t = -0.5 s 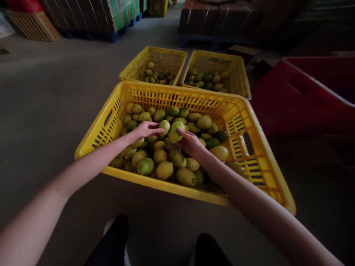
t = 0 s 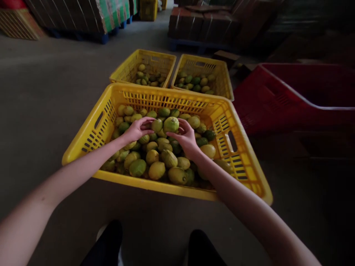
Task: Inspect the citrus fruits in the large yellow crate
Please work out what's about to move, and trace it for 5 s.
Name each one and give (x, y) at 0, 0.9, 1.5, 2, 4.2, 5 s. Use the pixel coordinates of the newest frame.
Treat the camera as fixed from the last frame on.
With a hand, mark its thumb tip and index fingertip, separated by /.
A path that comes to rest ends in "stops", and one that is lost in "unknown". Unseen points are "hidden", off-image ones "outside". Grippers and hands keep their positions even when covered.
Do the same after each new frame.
small yellow-green lemon: (157, 126) (159, 124) (159, 127) (156, 128) (140, 127) (162, 87)
large yellow-green lemon: (171, 126) (174, 124) (172, 133) (168, 135) (183, 133) (191, 88)
left hand: (157, 135)/(155, 123) (157, 131)/(154, 120) (159, 124)/(159, 125) (158, 120)/(158, 126) (144, 115)/(146, 119) (158, 77)/(169, 78)
right hand: (166, 134)/(174, 122) (167, 131)/(177, 121) (173, 122)/(169, 128) (169, 125)/(167, 131) (188, 117)/(184, 122) (201, 72)/(190, 78)

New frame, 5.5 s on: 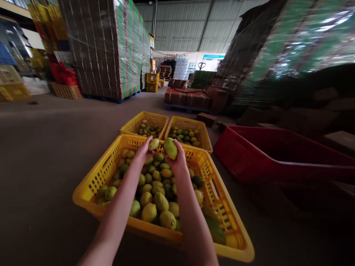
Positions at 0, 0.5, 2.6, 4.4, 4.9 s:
large yellow-green lemon: (170, 149) (178, 154) hidden hidden hidden
yellow lemon: hidden hidden hidden (135, 156) (146, 157)
left hand: (153, 136)/(157, 140) (155, 137)/(159, 139) (137, 175)/(133, 170) (133, 150)/(137, 148) (147, 148)/(148, 149)
right hand: (172, 140)/(167, 142) (183, 143)/(175, 145) (165, 174)/(166, 172) unknown

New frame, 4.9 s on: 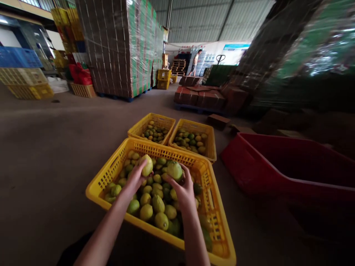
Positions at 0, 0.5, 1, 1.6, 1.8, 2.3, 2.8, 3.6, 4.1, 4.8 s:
yellow lemon: (146, 166) (153, 164) (144, 161) (144, 167) (144, 165) (143, 167) (139, 170) (143, 177) (141, 171) (145, 173)
dark green lemon: (175, 171) (167, 168) (161, 170) (160, 169) (160, 169) (160, 174) (162, 176) (159, 182) (166, 179) (165, 179)
left hand: (147, 158)/(148, 158) (159, 174)/(155, 156) (147, 167)/(139, 157) (150, 177)/(147, 160) (145, 166)/(142, 161) (142, 161)/(146, 162) (138, 159)/(142, 161) (138, 159)/(145, 166) (140, 162)/(148, 159) (142, 169)/(148, 163)
right hand: (167, 174)/(176, 164) (159, 175)/(169, 162) (155, 174)/(163, 165) (153, 175)/(162, 161) (161, 169)/(164, 163) (163, 165)/(160, 168) (169, 165)/(164, 169) (172, 168)/(159, 173) (170, 170)/(163, 167) (171, 174)/(166, 169)

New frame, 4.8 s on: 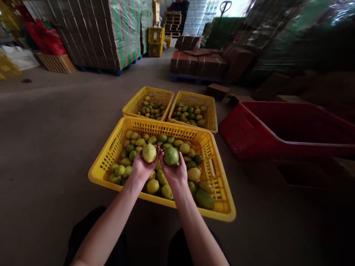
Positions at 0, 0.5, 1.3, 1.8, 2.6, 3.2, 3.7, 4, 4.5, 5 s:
yellow lemon: (149, 153) (148, 155) (148, 154) (148, 152) (146, 151) (145, 155) (141, 154) (149, 157) (147, 152) (148, 147)
left hand: (145, 149)/(151, 142) (147, 145)/(152, 139) (144, 144)/(148, 145) (145, 142)/(148, 143) (140, 143)/(145, 140) (140, 149)/(146, 144) (136, 144)/(143, 143) (143, 143)/(154, 152) (141, 141)/(151, 138) (146, 142)/(148, 131)
right hand: (177, 151)/(170, 146) (175, 147)/(169, 145) (175, 148)/(171, 147) (175, 144)/(171, 146) (174, 148)/(169, 147) (174, 154)/(171, 151) (179, 151)/(175, 150) (179, 147)/(166, 152) (171, 143)/(166, 145) (176, 145)/(174, 141)

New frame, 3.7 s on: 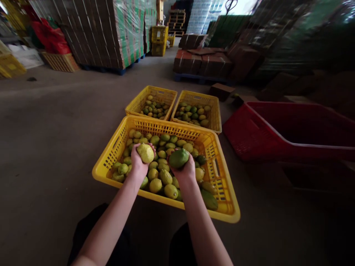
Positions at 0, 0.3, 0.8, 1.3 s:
yellow lemon: (145, 153) (154, 156) (151, 151) (152, 146)
dark green lemon: (179, 158) (173, 160) (170, 151) (173, 151)
left hand: (140, 143)/(147, 142) (148, 142)/(159, 152) (146, 140)/(156, 137) (150, 142)/(152, 130)
right hand: (184, 151)/(180, 149) (185, 146)/(171, 151) (176, 143)/(171, 145) (180, 145)/(179, 140)

